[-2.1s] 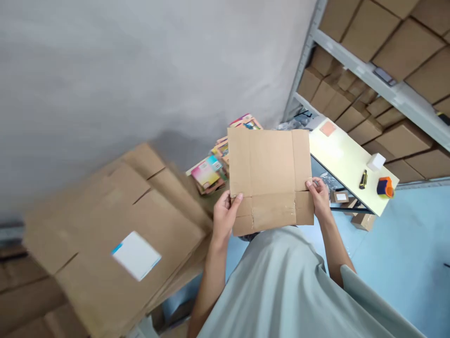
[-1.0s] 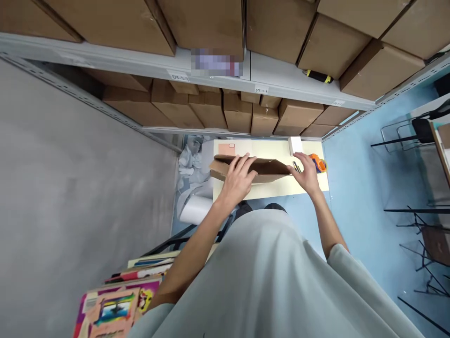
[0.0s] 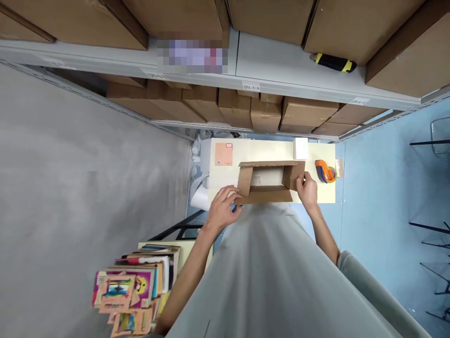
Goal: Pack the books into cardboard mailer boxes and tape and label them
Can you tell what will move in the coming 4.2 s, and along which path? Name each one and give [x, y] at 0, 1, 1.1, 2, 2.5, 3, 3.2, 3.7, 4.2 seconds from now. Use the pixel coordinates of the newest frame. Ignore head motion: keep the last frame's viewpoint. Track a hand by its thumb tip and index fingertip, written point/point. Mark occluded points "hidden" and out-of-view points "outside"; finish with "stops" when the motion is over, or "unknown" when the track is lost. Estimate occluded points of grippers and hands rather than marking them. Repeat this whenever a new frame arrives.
brown cardboard mailer box: [269, 180] [263, 177] [263, 176] [262, 173] [266, 173] [268, 172] [270, 175] [283, 182] [271, 186]
left hand: [238, 202]/[241, 199] [255, 201]/[248, 170] [249, 198]/[243, 171] [244, 177]/[244, 168] [250, 178]/[248, 170] [253, 177]/[249, 170] [254, 177]/[251, 171] [271, 184]/[260, 170] [252, 185]/[247, 175]
right hand: [300, 176]/[301, 181] [275, 198]/[277, 184] [279, 196]/[280, 181] [284, 177]/[282, 168] [288, 177]/[286, 168] [291, 177]/[287, 169] [293, 177]/[289, 169] [307, 174]/[304, 176] [295, 180]/[296, 181]

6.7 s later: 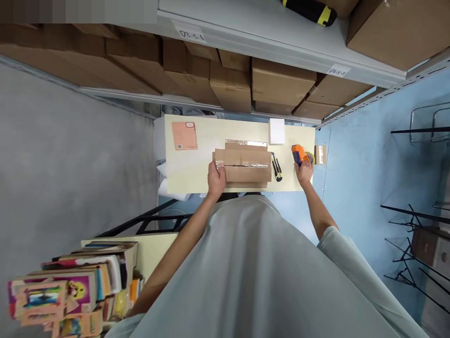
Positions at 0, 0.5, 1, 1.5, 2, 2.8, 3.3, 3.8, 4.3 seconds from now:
orange and blue tape dispenser: [301, 156] [271, 162] [227, 170] [222, 172] [223, 172] [223, 175] [235, 169] [242, 172] [254, 169]
left hand: [222, 163]/[220, 159] [224, 162]/[222, 158] [222, 163]/[219, 156] [204, 160]/[218, 167] [206, 168]/[217, 171] [212, 168]/[215, 171] [197, 162]/[200, 167] [208, 163]/[209, 166] [223, 162]/[224, 164]
right hand: [296, 163]/[299, 162] [267, 172]/[278, 172] [224, 178]/[246, 175] [218, 180]/[243, 176] [220, 181]/[243, 176] [219, 184]/[243, 179] [228, 178]/[252, 176] [234, 179]/[262, 178] [251, 174]/[267, 173]

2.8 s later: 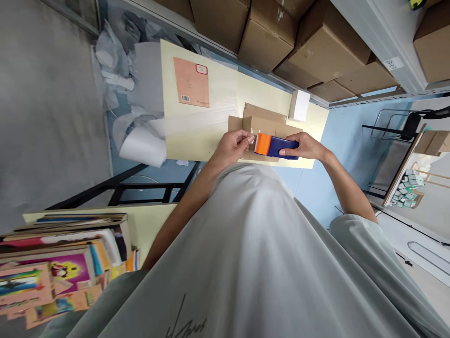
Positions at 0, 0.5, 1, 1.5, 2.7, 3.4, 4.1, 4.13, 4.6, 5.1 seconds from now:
brown cardboard mailer box: [264, 131] [264, 131] [264, 131] [264, 131] [282, 137] [282, 136] [281, 136] [280, 136] [273, 135] [272, 135]
orange and blue tape dispenser: [276, 146] [288, 143] [293, 146] [291, 144] [327, 143] [333, 142] [316, 141] [316, 141] [322, 142] hidden
left hand: [255, 136]/[250, 139] [238, 127]/[232, 132] [239, 129]/[234, 133] [250, 131]/[246, 133] [281, 158]/[272, 125] [278, 158]/[270, 127] [296, 162]/[288, 131] [296, 161]/[289, 131] [289, 157]/[287, 132] [289, 157]/[289, 134]
right hand: [278, 155]/[288, 153] [285, 150]/[299, 151] [291, 152]/[309, 154] [290, 148]/[302, 150] [315, 147]/[320, 147] [323, 147]/[324, 145] [305, 146]/[307, 144] [305, 146]/[307, 143] [311, 145]/[312, 144] unknown

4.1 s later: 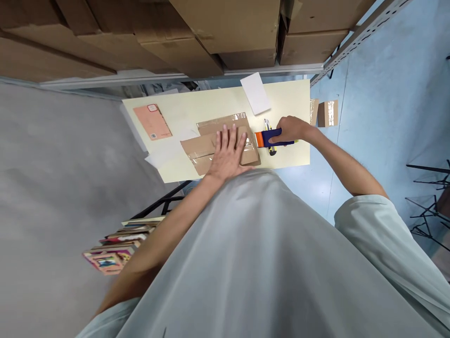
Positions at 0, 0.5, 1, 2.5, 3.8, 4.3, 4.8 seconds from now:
brown cardboard mailer box: [221, 146] [220, 145] [220, 145] [209, 156] [204, 152] [219, 151] [218, 134]
orange and blue tape dispenser: [273, 138] [278, 138] hidden [286, 132] stops
left hand: [256, 169]/[242, 133] [253, 164]/[245, 133] [253, 164]/[248, 135] [189, 157]/[195, 144] [200, 164]/[189, 146] [217, 176]/[187, 140] [213, 161]/[188, 133]

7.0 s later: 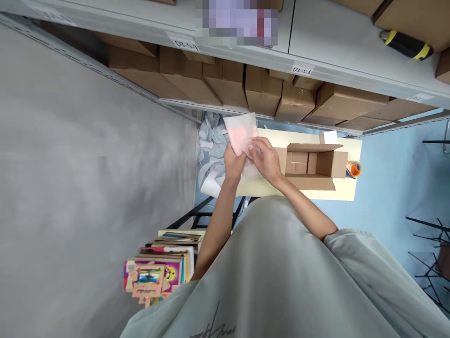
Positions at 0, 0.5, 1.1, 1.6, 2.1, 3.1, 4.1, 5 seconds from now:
small pink book: [240, 136] [302, 163] [342, 170] [354, 180] [343, 179] [310, 164] [339, 171] [339, 171]
white foam wrap sheet: [240, 133] [302, 161] [344, 170] [357, 181] [345, 179] [310, 164] [339, 171] [339, 171]
left hand: [248, 148]/[240, 142] [294, 165]/[286, 160] [331, 170]/[323, 171] [335, 175]/[322, 167] [322, 177]/[312, 167] [297, 161]/[296, 161] [298, 178]/[294, 168] [294, 166]/[291, 148]
right hand: [248, 146]/[246, 144] [293, 199]/[288, 185] [322, 184]/[322, 165] [345, 176]/[331, 165] [334, 174]/[324, 167] [304, 158]/[301, 156] [330, 163]/[325, 159] [325, 164]/[328, 149]

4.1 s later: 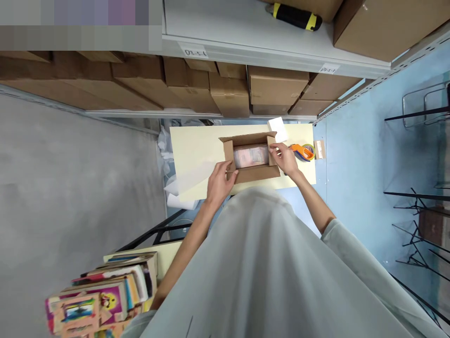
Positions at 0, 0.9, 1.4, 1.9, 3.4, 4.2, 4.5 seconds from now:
brown cardboard mailer box: [251, 157] [251, 154] [248, 153] [247, 152] [245, 153] [241, 154] [241, 154]
orange and blue tape dispenser: [303, 152] [303, 152] [303, 152] [303, 152] [243, 159] [244, 162] [243, 163]
left hand: [236, 171]/[234, 162] [236, 159]/[228, 141] [228, 154]/[228, 152] [225, 155]/[225, 153] [227, 158]/[228, 152] [220, 155]/[232, 159] [221, 161]/[230, 162]
right hand: [271, 149]/[268, 147] [268, 152]/[270, 136] [271, 153]/[268, 148] [282, 154]/[282, 149] [241, 170]/[253, 165] stops

